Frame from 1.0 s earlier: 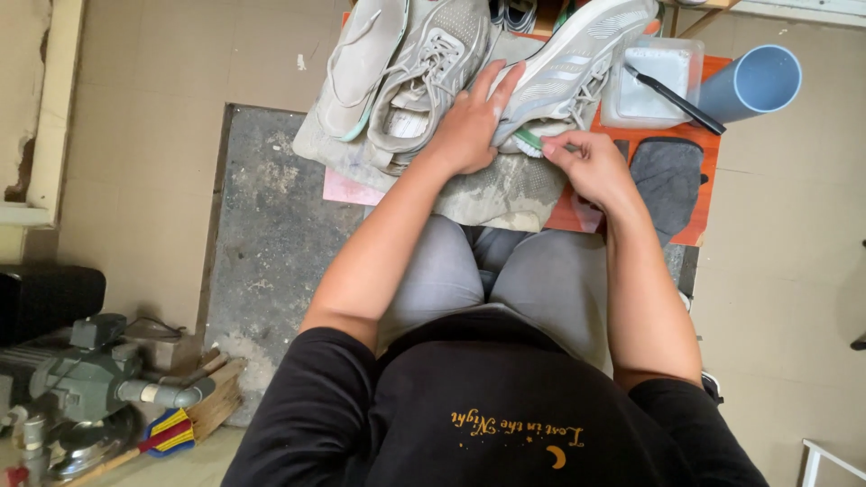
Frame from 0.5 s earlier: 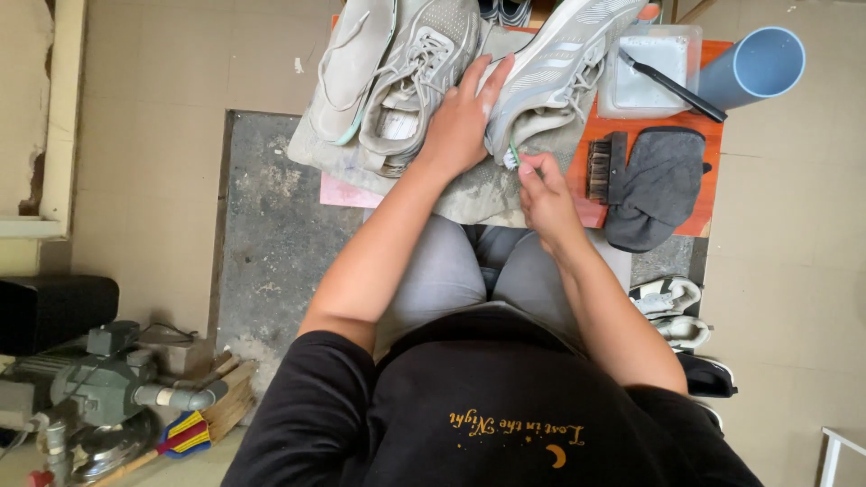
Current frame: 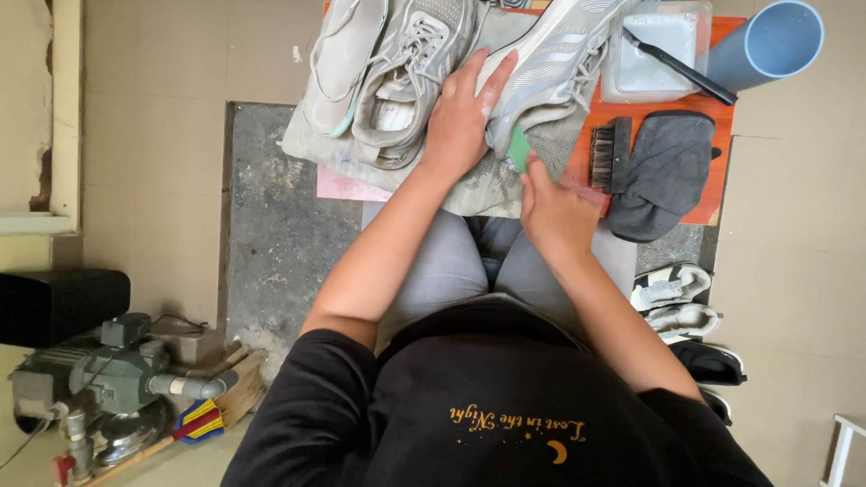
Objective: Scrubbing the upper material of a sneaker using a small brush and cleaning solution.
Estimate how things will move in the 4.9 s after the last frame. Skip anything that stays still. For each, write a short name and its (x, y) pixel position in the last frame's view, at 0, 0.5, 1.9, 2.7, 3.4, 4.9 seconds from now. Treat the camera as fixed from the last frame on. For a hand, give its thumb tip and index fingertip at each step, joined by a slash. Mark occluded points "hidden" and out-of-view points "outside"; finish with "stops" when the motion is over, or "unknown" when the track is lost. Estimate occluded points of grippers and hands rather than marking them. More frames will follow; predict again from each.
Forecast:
green scrub brush with white bristles: (518, 149) (522, 155) (655, 72) (660, 61) (528, 121) (522, 131)
light gray striped sneaker: (552, 61) (553, 69) (530, 63) (519, 68) stops
left hand: (470, 123)/(510, 58) (475, 117)/(514, 64) (501, 139)/(510, 136) (500, 148)/(509, 149) (503, 145)/(511, 143) (520, 150)/(512, 156)
right hand: (527, 177)/(534, 159) (532, 171)/(531, 166) (683, 72)/(691, 78) (693, 74)/(690, 123) (540, 146)/(542, 130) (549, 152)/(550, 158)

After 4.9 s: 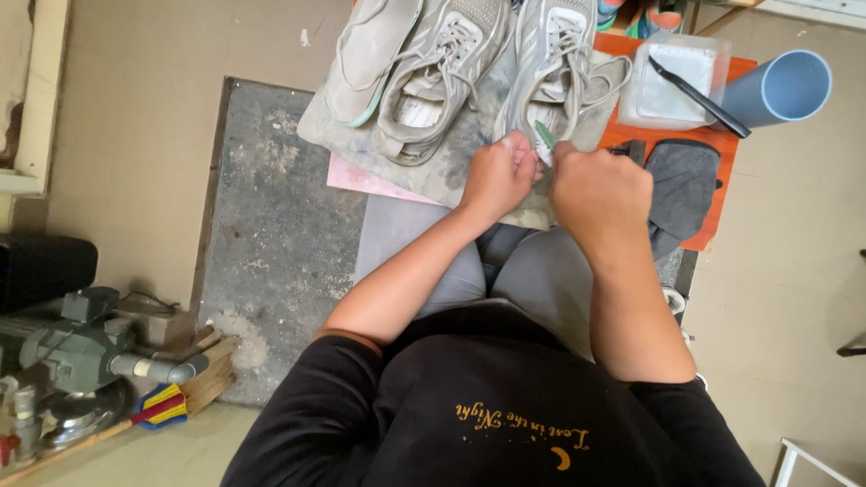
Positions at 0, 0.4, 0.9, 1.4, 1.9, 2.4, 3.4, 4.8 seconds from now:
green scrub brush with white bristles: (544, 141) (541, 127) (574, 102) (542, 143) (522, 108) (531, 149) (528, 125) (530, 115)
left hand: (539, 159)/(529, 164) (534, 155)/(523, 164) (526, 153)/(522, 156) (519, 156)/(519, 150) (519, 158)/(514, 150) (520, 163)/(519, 150) (516, 165)/(512, 152) (518, 169)/(520, 155)
right hand: (569, 164)/(568, 170) (559, 154)/(562, 159) (599, 130)/(596, 115) (530, 141)/(571, 122) (509, 111)/(555, 108) (513, 137)/(550, 128) (519, 118)/(573, 122) (517, 118)/(575, 117)

